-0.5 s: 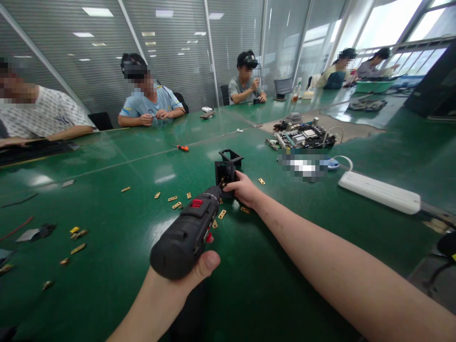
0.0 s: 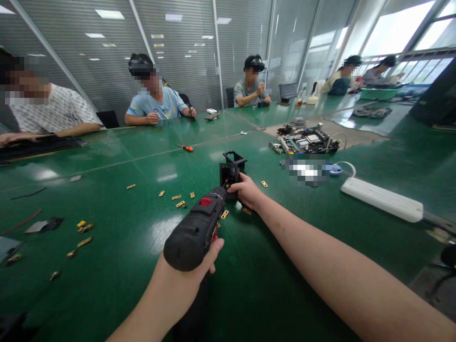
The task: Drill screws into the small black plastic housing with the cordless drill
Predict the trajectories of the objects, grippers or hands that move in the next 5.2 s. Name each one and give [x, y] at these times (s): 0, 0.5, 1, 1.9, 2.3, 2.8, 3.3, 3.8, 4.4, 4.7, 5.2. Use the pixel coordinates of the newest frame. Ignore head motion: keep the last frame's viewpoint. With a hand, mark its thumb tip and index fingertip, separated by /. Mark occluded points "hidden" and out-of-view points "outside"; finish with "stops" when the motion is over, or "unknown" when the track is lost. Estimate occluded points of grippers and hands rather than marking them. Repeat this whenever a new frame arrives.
left hand: [221, 237]/[210, 270] [219, 239]/[216, 258] [216, 238]/[208, 270] [217, 239]/[210, 270] [215, 238]/[208, 275] [216, 238]/[209, 272] [218, 240]/[207, 269] [218, 240]/[208, 272] [218, 239]/[210, 272] [217, 240]/[209, 271] [218, 239]/[213, 264]

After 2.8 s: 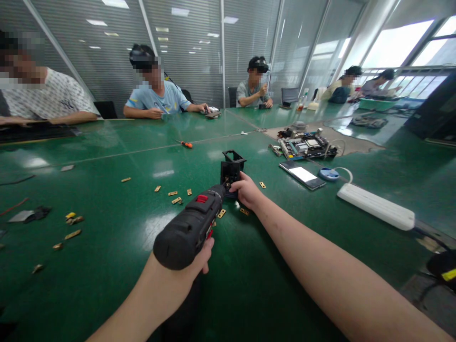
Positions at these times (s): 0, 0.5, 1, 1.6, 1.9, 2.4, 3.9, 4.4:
left hand: [212, 236]/[202, 271] [213, 238]/[201, 268] [213, 238]/[201, 271] [213, 238]/[204, 271] [213, 239]/[202, 270] [213, 238]/[207, 263] [215, 240]/[203, 274] [213, 240]/[202, 271]

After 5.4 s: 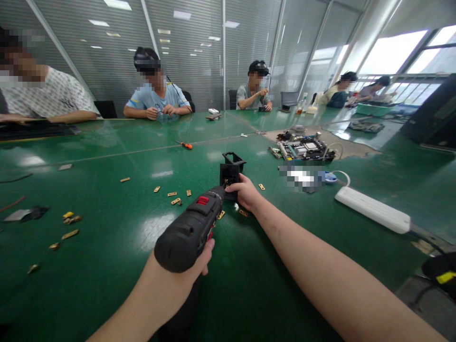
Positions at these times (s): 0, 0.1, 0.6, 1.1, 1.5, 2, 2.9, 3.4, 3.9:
left hand: [213, 239]/[202, 273] [213, 238]/[202, 271] [214, 240]/[203, 270] [215, 239]/[202, 271] [213, 238]/[203, 273] [213, 237]/[202, 273] [213, 240]/[204, 260] [213, 240]/[201, 272] [215, 241]/[212, 245]

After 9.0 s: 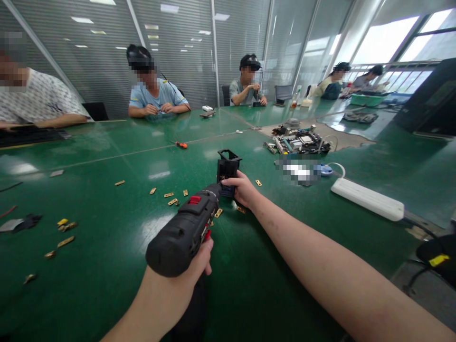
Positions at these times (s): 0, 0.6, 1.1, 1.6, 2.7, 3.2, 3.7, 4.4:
left hand: [207, 239]/[205, 268] [208, 238]/[209, 253] [209, 238]/[206, 269] [209, 237]/[206, 269] [208, 238]/[204, 270] [208, 238]/[205, 271] [210, 238]/[210, 251] [210, 237]/[205, 272]

